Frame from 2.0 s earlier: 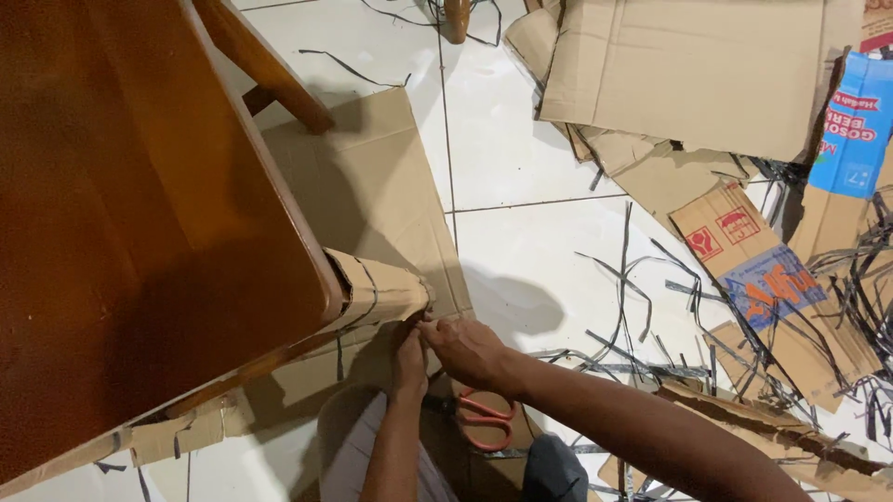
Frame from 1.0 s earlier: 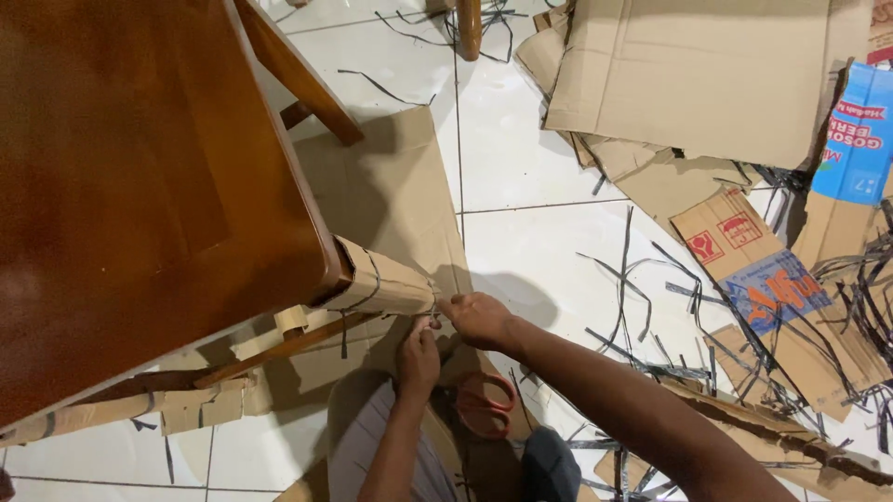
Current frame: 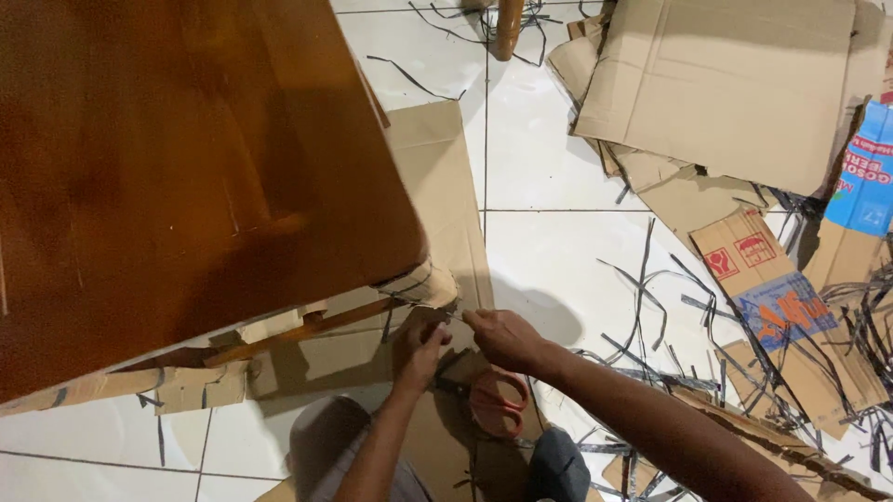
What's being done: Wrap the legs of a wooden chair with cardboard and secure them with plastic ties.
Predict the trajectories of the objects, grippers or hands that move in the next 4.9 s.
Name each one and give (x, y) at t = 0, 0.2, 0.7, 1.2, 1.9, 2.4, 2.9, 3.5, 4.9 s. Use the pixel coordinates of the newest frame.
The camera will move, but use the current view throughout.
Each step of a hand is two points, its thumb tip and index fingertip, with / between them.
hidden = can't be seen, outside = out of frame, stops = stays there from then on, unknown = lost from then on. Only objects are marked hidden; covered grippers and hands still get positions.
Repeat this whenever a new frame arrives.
left hand: (448, 322)/(446, 330) (450, 327)/(454, 324) (453, 324)/(464, 329) (444, 314)/(455, 311) (453, 315)/(451, 321) (456, 321)/(453, 321) stops
right hand: (481, 333)/(467, 321) (482, 326)/(461, 307) (469, 312)/(461, 310) (465, 312)/(468, 314) (456, 308)/(457, 310) (462, 306)/(467, 305) (459, 305)/(459, 308) (467, 308)/(469, 295) (472, 307)/(475, 311)

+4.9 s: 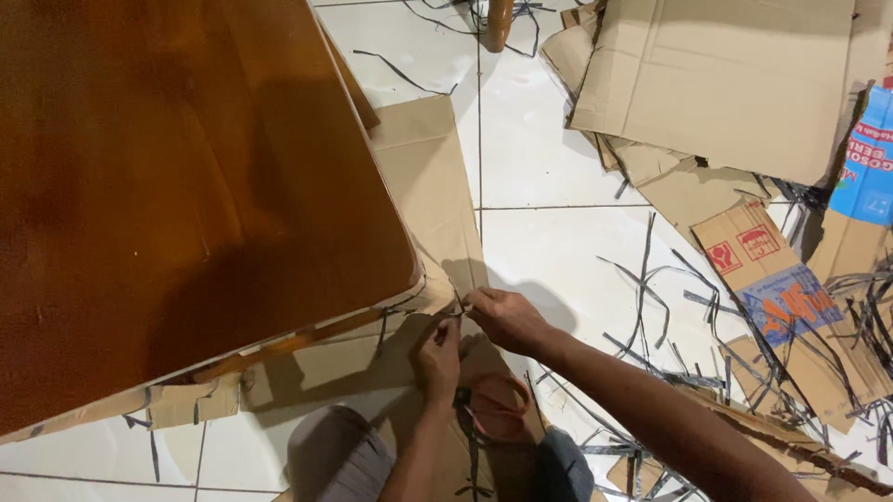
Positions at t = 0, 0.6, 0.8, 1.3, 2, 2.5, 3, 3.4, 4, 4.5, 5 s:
left hand: (451, 320)/(457, 323) (445, 320)/(451, 323) (448, 320)/(458, 333) (469, 314)/(473, 308) (460, 324)/(461, 315) (463, 322)/(471, 323) (477, 313)/(472, 313) (480, 287)/(470, 294) (468, 287)/(462, 292) (463, 283)/(459, 288) (465, 296)/(458, 289)
right hand: (471, 311)/(474, 316) (467, 277)/(473, 279) (473, 278)/(477, 284) (470, 263)/(468, 271) (470, 274)/(465, 280) (463, 296)/(466, 296) (462, 303)/(458, 300) (454, 303)/(455, 305) (466, 302)/(465, 305) (469, 307)/(468, 312) (463, 305)/(465, 313)

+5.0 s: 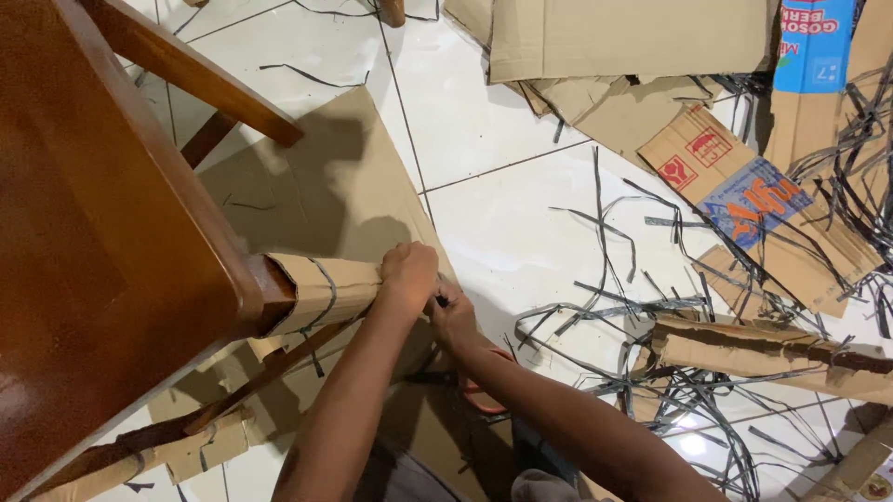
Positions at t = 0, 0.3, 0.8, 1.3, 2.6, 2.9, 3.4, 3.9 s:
black plastic tie: (440, 296) hidden hidden hidden hidden hidden (411, 267) (411, 267)
left hand: (429, 281)/(421, 276) (437, 281)/(423, 277) (428, 285)/(418, 288) (439, 287)/(419, 286) (421, 275)/(420, 279) (421, 277)/(421, 281) (382, 336)/(366, 327) (389, 271)/(322, 247)
right hand: (425, 291)/(430, 299) (424, 293)/(421, 288) (425, 293)/(421, 298) (423, 291)/(420, 293) (422, 301)/(416, 307) (427, 309)/(425, 310) (432, 290)/(436, 283) (379, 283)/(346, 260)

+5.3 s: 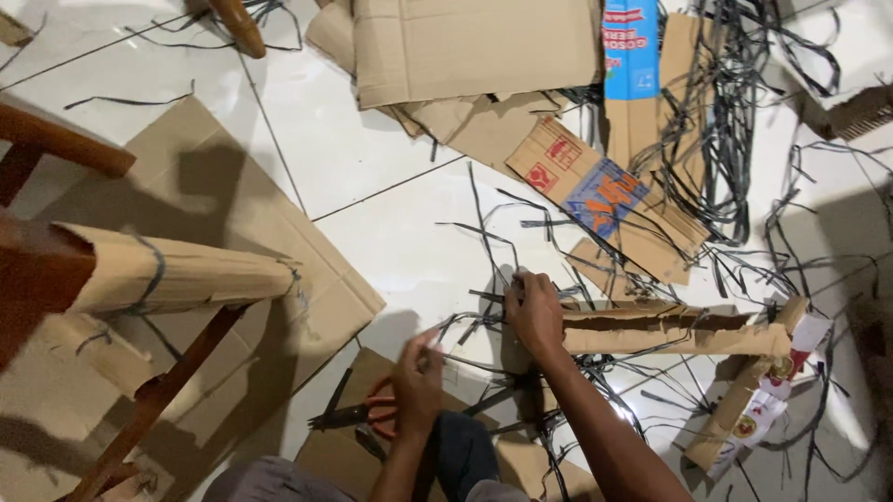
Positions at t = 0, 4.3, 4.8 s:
flat cardboard strip with red, blue and orange print: (606, 199) (504, 320) (489, 312)
long folded brown cardboard piece: (667, 330) (650, 374) (650, 374)
right hand: (507, 288)/(514, 278) (482, 340)/(488, 298) (461, 345)/(472, 310)

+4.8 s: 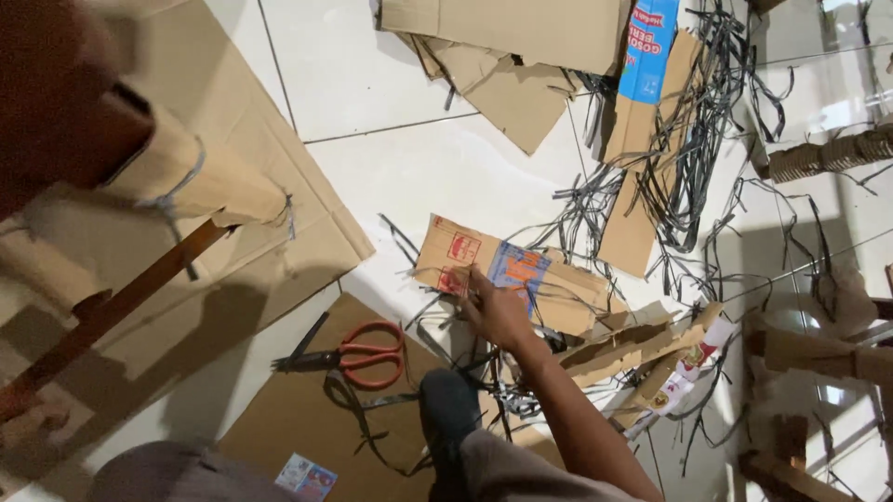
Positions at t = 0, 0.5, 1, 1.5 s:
flat cardboard strip with red, blue and orange print: (518, 275) (546, 253) (549, 280) (549, 280)
folded cardboard piece with white and red printed side: (675, 370) (675, 370) (675, 370) (691, 358)
right hand: (459, 303)/(470, 270) (547, 259)/(549, 258) (608, 362)/(604, 381) (641, 395)/(642, 390)

